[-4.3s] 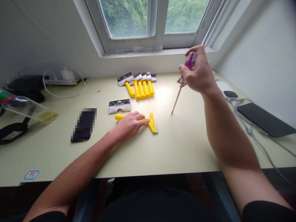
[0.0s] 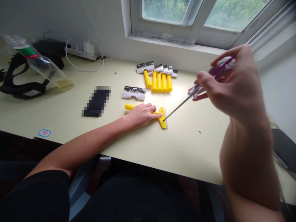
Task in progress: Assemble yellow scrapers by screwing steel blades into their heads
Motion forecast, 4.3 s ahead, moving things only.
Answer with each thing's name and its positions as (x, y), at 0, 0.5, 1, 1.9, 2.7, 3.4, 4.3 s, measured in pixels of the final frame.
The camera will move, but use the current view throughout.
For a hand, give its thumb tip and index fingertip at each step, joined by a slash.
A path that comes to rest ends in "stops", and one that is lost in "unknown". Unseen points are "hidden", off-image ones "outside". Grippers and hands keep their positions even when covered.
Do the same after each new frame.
purple-handled screwdriver: (194, 93) (193, 98) (191, 105) (186, 96) (185, 93) (190, 95) (189, 97)

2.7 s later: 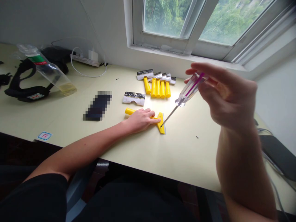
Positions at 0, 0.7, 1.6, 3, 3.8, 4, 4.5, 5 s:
purple-handled screwdriver: (180, 101) (185, 103) (184, 104) (197, 103) (197, 97) (219, 87) (216, 92) (226, 91)
small screw: hidden hidden hidden hidden hidden (182, 121) (187, 125) (186, 123)
right hand: (195, 89)/(197, 66) (197, 92)/(197, 65) (194, 89)/(200, 65) (209, 86)/(202, 69) (203, 83)/(211, 60) (238, 70)/(269, 33) (221, 77)/(226, 70) (234, 77)/(240, 70)

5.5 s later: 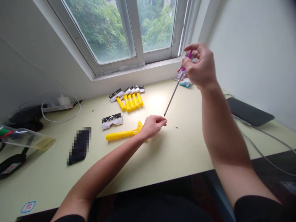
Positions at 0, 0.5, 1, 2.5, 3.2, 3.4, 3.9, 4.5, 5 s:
purple-handled screwdriver: (181, 76) (197, 66) (186, 61) (193, 113) (161, 124) (165, 121) (162, 124) (166, 115) (176, 121)
yellow scraper: (127, 134) (127, 134) (127, 134) (126, 130) (121, 128) (120, 129) (117, 127) (121, 132) (121, 139)
steel scraper blade: (146, 128) (145, 126) (145, 126) (169, 128) (169, 113) stops
yellow clamp plate: hidden hidden hidden hidden (136, 137) (140, 129) (147, 121) stops
left hand: (168, 122)/(169, 124) (170, 121)/(172, 124) (162, 115)/(163, 115) (124, 134)/(127, 130) (122, 131)/(124, 128) (120, 131)/(123, 128) (117, 130)/(120, 127) (123, 134)/(124, 127) (127, 133)/(130, 132)
right hand: (185, 59)/(184, 51) (208, 45)/(207, 32) (173, 61)/(171, 43) (170, 130)/(163, 117) (146, 146)/(138, 128) (149, 137)/(142, 121) (144, 138)/(139, 131) (146, 119)/(149, 120) (156, 121)/(157, 123)

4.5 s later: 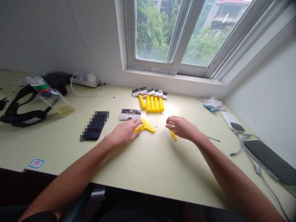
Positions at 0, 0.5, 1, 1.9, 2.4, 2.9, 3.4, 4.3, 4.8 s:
purple-handled screwdriver: (191, 132) (199, 141) (185, 154) (222, 148) (209, 143) (214, 143) (216, 147) (214, 147) (214, 148)
yellow scraper: (138, 129) (137, 136) (158, 138) (212, 129) stops
steel scraper blade: (196, 131) (196, 131) (196, 131) (196, 133) (185, 130) (188, 130) stops
yellow clamp plate: (173, 134) (173, 134) (173, 134) (173, 134) (173, 134) (173, 134) (174, 129) (161, 127) (161, 127)
left hand: (140, 132)/(142, 125) (145, 133)/(145, 132) (160, 135)/(160, 126) (144, 125)/(149, 123) (154, 140)/(158, 129) (151, 137)/(154, 126) (175, 151)/(178, 139) (188, 148)/(187, 134) (187, 142)/(188, 135)
right hand: (167, 127)/(168, 128) (176, 133)/(176, 135) (157, 148)/(155, 135) (198, 139)/(194, 134) (187, 137)/(183, 132) (190, 138)/(187, 136) (189, 137)/(185, 131) (189, 137)/(186, 128) (189, 137)/(188, 122)

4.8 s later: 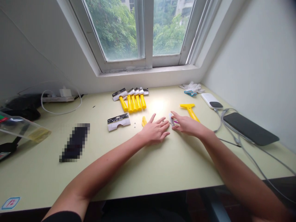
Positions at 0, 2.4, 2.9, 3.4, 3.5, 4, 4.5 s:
purple-handled screwdriver: (197, 131) (171, 146) stops
steel scraper blade: (172, 121) (152, 123) stops
left hand: (170, 133)/(171, 125) (124, 132)/(127, 125) (123, 131)/(126, 125) (129, 135)/(133, 126) (132, 138)/(136, 127) (137, 138)/(139, 124) (138, 130)/(139, 119)

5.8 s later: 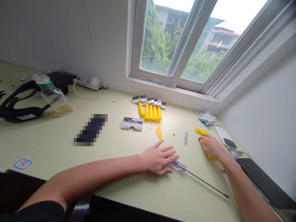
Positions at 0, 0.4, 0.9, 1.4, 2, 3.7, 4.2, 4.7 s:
purple-handled screwdriver: (184, 169) (180, 164) (191, 163) (193, 164) (193, 164) (193, 164) hidden hidden
yellow scraper: (141, 109) (141, 109) (141, 109) (145, 111) (165, 129) (154, 135) (151, 138) (146, 152)
black and white cardboard sleeve: (139, 99) (139, 99) (139, 99) (149, 94) (165, 130) (132, 121) stops
left hand: (174, 172)/(180, 157) (176, 166)/(178, 148) (144, 109)/(139, 104) (147, 118)/(142, 113) (153, 136)/(152, 121) (156, 139)/(162, 137) (149, 143)/(157, 133) (142, 154)/(153, 154)
right hand: (202, 141)/(198, 140) (177, 156)/(174, 145) (183, 157)/(177, 155) (177, 128)/(172, 125) (170, 120)/(172, 123) (175, 133)/(175, 122) unknown

